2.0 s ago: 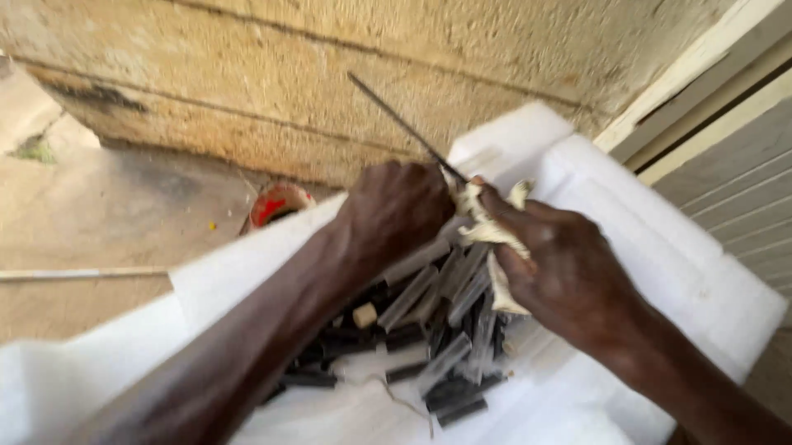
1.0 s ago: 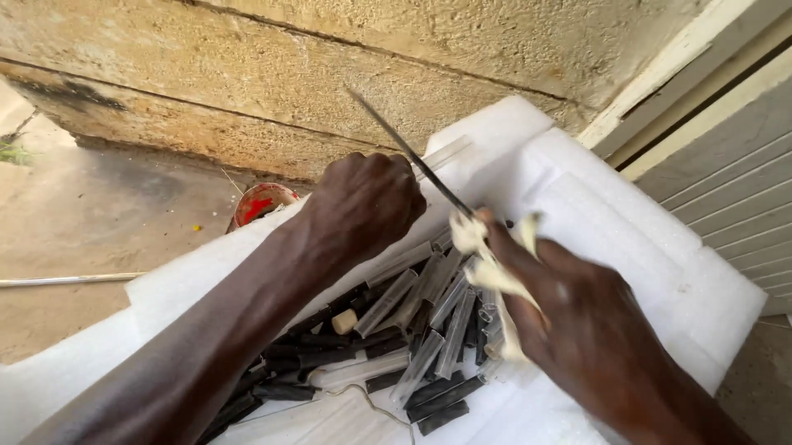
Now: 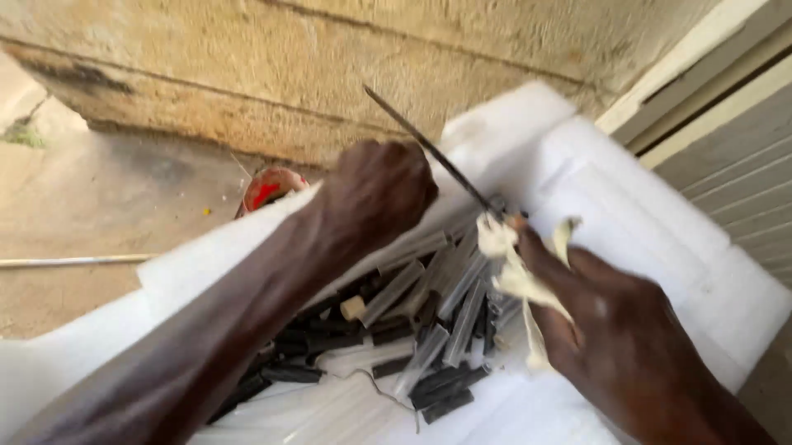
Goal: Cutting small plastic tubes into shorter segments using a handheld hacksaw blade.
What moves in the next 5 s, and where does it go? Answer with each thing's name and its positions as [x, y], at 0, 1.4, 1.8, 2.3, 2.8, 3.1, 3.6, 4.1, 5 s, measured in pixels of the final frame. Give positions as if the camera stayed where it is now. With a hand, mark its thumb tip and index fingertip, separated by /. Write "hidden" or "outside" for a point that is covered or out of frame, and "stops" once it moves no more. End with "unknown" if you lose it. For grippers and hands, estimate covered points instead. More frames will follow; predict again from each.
hacksaw blade with cloth-wrapped handle: [458, 177] [439, 172] [415, 160] [445, 164] [478, 217] [494, 203] [562, 234] [441, 168] [446, 172]
clear plastic tube: [441, 156] [438, 171] [429, 175] [442, 159] [431, 170] [442, 161] [440, 168] stops
left hand: [424, 200]/[402, 212] [428, 184]/[410, 220] [425, 183]/[403, 220] [431, 188]/[404, 214] [433, 189]/[398, 212] [424, 188]/[406, 215] [425, 187]/[406, 204] [423, 193]/[403, 207] [424, 195]/[402, 224]
right hand: [532, 321]/[502, 240] [511, 278]/[486, 204] [480, 254]/[462, 182] [520, 291]/[496, 215] [570, 362]/[543, 285] [590, 342]/[563, 254] [588, 363]/[573, 281] [518, 285]/[501, 210] [521, 300]/[501, 224]

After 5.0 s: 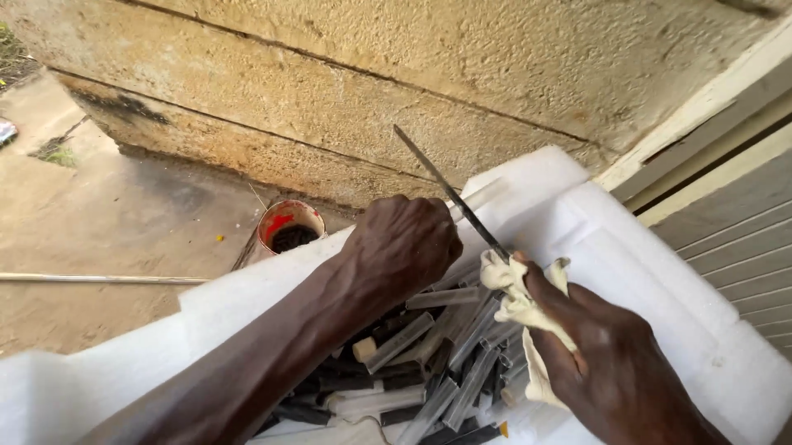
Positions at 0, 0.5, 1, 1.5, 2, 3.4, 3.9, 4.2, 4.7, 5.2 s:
hacksaw blade with cloth-wrapped handle: [468, 214] [454, 193] [441, 199] [455, 221] [477, 218] [502, 243] [471, 236] [507, 258] [499, 247] [477, 232]
clear plastic tube: [460, 208] [465, 208] [457, 220] [454, 221] [472, 216] [450, 208] [451, 217] [455, 213] [464, 212] [472, 230]
left hand: [445, 233]/[423, 258] [449, 239]/[427, 257] [444, 232]/[420, 263] [443, 231]/[412, 250] [457, 232]/[426, 256] [442, 227]/[415, 257] [445, 230]/[415, 259] [444, 241]/[423, 260] [447, 236]/[424, 256] [464, 244]/[436, 266]
right hand: [533, 339]/[517, 266] [514, 315]/[494, 243] [498, 306]/[489, 235] [523, 317]/[509, 252] [532, 340]/[515, 265] [585, 366]/[569, 294] [546, 352]/[529, 274] [589, 401]/[570, 332] [567, 386]/[550, 302] [552, 356]/[529, 281]

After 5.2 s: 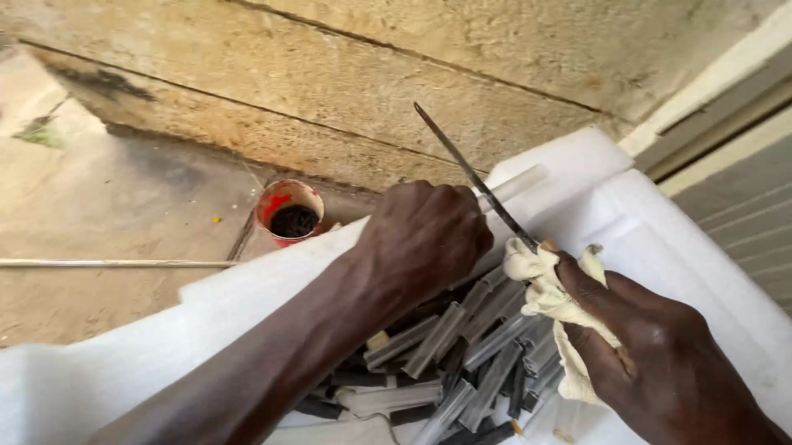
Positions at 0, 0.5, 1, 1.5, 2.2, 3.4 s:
hacksaw blade with cloth-wrapped handle: [495, 204] [516, 224] [499, 207] [509, 222] [508, 231] [485, 199]
clear plastic tube: [489, 201] [482, 196] [494, 205] [473, 182] [475, 193] [484, 198]
left hand: [480, 217]/[449, 241] [472, 219]/[447, 243] [484, 214]/[451, 246] [474, 203]/[429, 236] stops
right hand: [575, 335]/[553, 257] [614, 350]/[595, 274] [576, 347]/[558, 269] [593, 377]/[587, 297] [589, 370]/[581, 292] [547, 315]/[532, 240]

